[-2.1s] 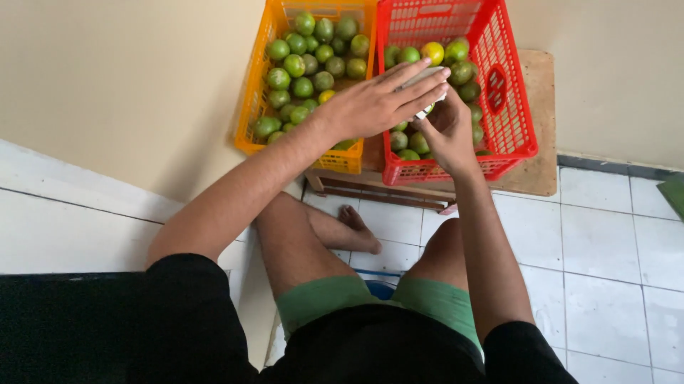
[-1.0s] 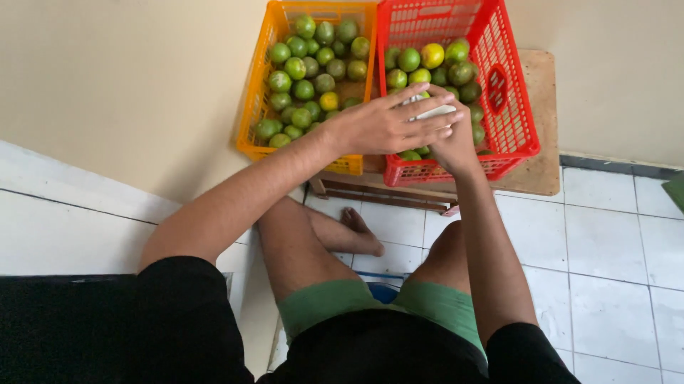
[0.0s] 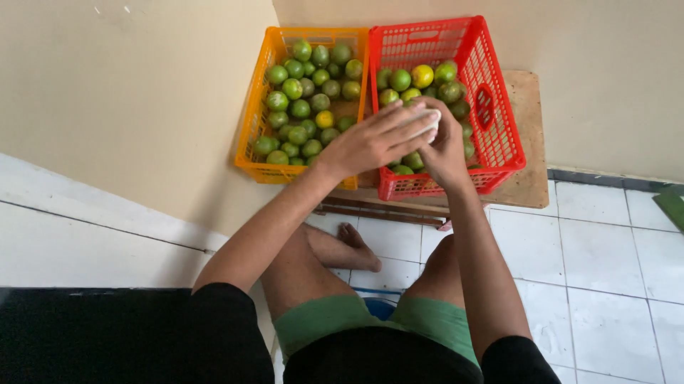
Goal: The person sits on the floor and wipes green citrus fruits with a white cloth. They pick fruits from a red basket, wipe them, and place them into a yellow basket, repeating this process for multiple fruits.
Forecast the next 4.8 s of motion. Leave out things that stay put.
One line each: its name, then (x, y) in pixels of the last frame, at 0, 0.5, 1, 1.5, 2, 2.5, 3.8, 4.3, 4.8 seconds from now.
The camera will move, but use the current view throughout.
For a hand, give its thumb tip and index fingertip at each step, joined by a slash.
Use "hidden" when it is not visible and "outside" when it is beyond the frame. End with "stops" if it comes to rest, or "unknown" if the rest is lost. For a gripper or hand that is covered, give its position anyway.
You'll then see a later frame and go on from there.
white cloth with black markings: (430, 122) (397, 105) (430, 105) (432, 109) (420, 122) (416, 107) (422, 127) (400, 109) (408, 109)
left hand: (417, 141)/(441, 131) (387, 124)/(400, 84) (415, 127)/(438, 106) (417, 127)/(442, 113) (402, 123)/(429, 110) (404, 123)/(429, 112) (406, 138)/(431, 124) (390, 127)/(408, 105) (393, 129)/(419, 117)
right hand: (408, 131)/(415, 102) (406, 130)/(419, 97) (409, 130)/(417, 101) (403, 133)/(418, 100) (399, 135)/(413, 98) (400, 136)/(409, 107) (402, 137)/(413, 101) (400, 139)/(415, 96) (397, 146)/(405, 112)

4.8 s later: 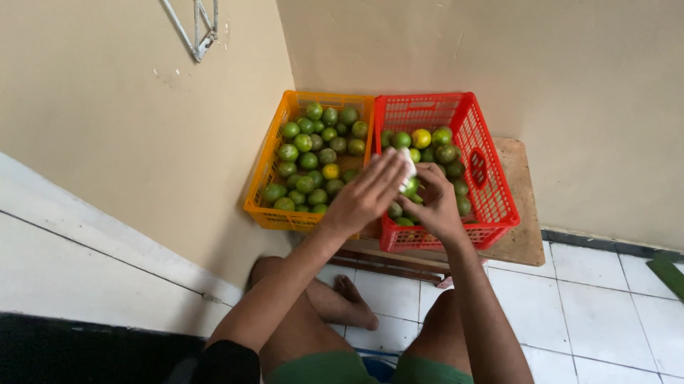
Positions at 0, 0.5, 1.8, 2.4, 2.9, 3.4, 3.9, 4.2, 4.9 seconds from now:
white cloth with black markings: (407, 169) (411, 179) (401, 166) (415, 185) (388, 174) (381, 188) (391, 196) (394, 197) (412, 175)
green citrus fruit: (408, 185) hidden (400, 182) (403, 181) (406, 180) (392, 182) stops
left hand: (393, 185)/(417, 175) (398, 189)/(415, 176) (393, 185)/(410, 171) (399, 189)/(420, 179) (388, 185)/(393, 162) stops
right hand: (396, 200)/(404, 171) (396, 201)/(406, 170) (392, 199)/(399, 169) (396, 195)/(402, 167) (397, 193)/(407, 163) (395, 192)/(393, 166) (399, 190)/(397, 166) (394, 196)/(404, 163) (399, 181)/(401, 159)

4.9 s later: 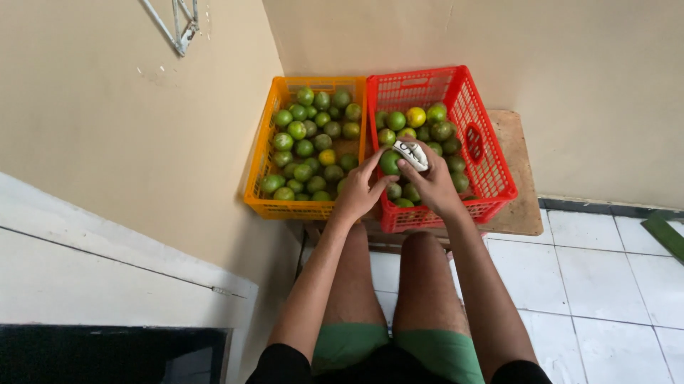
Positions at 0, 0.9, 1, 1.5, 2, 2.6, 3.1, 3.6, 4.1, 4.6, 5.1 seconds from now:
white cloth with black markings: (411, 155) (400, 170) (410, 163) (410, 167) (432, 159) (461, 148) (470, 162) (472, 166) (433, 147) (416, 160) (384, 155)
green citrus fruit: (391, 162) (393, 165) (394, 166) (393, 163) (423, 156) (451, 161) (454, 166) (459, 164) (444, 163) (439, 161) (405, 155)
left hand: (393, 177)/(387, 145) (390, 181)/(394, 155) (393, 180)/(396, 153) (397, 178)/(392, 149) (426, 166)/(438, 144) (452, 180)/(460, 144) (448, 165)/(463, 154) (453, 167)/(471, 148) (445, 181)/(451, 147) (424, 175)/(427, 144) (405, 167)/(391, 134)
right hand: (399, 162)/(400, 139) (388, 177)/(385, 157) (390, 174)/(386, 154) (395, 170)/(391, 149) (450, 147)/(418, 137) (471, 156)/(446, 138) (474, 177)/(464, 146) (488, 168)/(469, 150) (471, 146)/(428, 133) (447, 158)/(430, 146) (414, 158)/(390, 135)

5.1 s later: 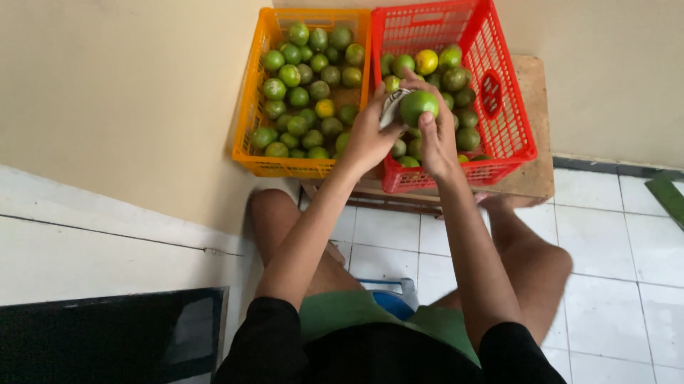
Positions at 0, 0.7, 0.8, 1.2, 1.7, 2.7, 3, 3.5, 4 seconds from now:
white cloth with black markings: (391, 108) (409, 95) (425, 111) (424, 110) (426, 128) (407, 104) (416, 104) (428, 115) (432, 122)
left hand: (415, 123)/(401, 82) (403, 112)/(413, 68) (412, 115)/(425, 82) (402, 113)/(424, 79) (395, 122)/(431, 112) (386, 116)/(418, 101) (394, 110)/(424, 95) (408, 118)/(435, 106) (407, 120)/(437, 109)
right hand: (430, 113)/(402, 83) (401, 123)/(408, 87) (403, 124)/(410, 95) (401, 125)/(410, 95) (399, 128)/(410, 99) (394, 127)/(412, 94) (403, 127)/(414, 98) (404, 120)/(419, 87) (405, 119)/(415, 103)

